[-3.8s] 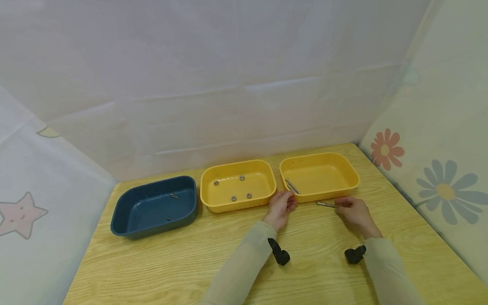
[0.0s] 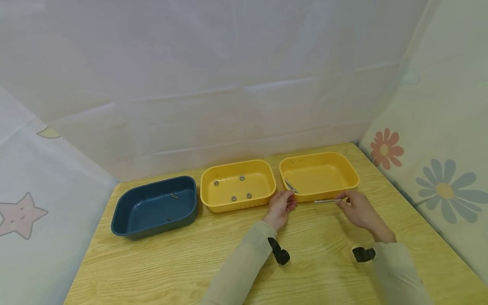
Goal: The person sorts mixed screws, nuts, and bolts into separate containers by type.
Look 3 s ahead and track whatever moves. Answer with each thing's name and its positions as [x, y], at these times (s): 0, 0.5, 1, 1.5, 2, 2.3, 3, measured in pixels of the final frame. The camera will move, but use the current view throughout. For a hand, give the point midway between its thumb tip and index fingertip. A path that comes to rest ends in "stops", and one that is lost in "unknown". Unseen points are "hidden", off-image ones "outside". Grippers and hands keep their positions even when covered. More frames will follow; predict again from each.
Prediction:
long silver bolt: [326, 201] [326, 193] [327, 187] [326, 189] [325, 190] [325, 190] [332, 185]
right hand: [330, 201] [330, 193] [330, 188] [328, 190] [324, 188] [323, 188] [332, 184]

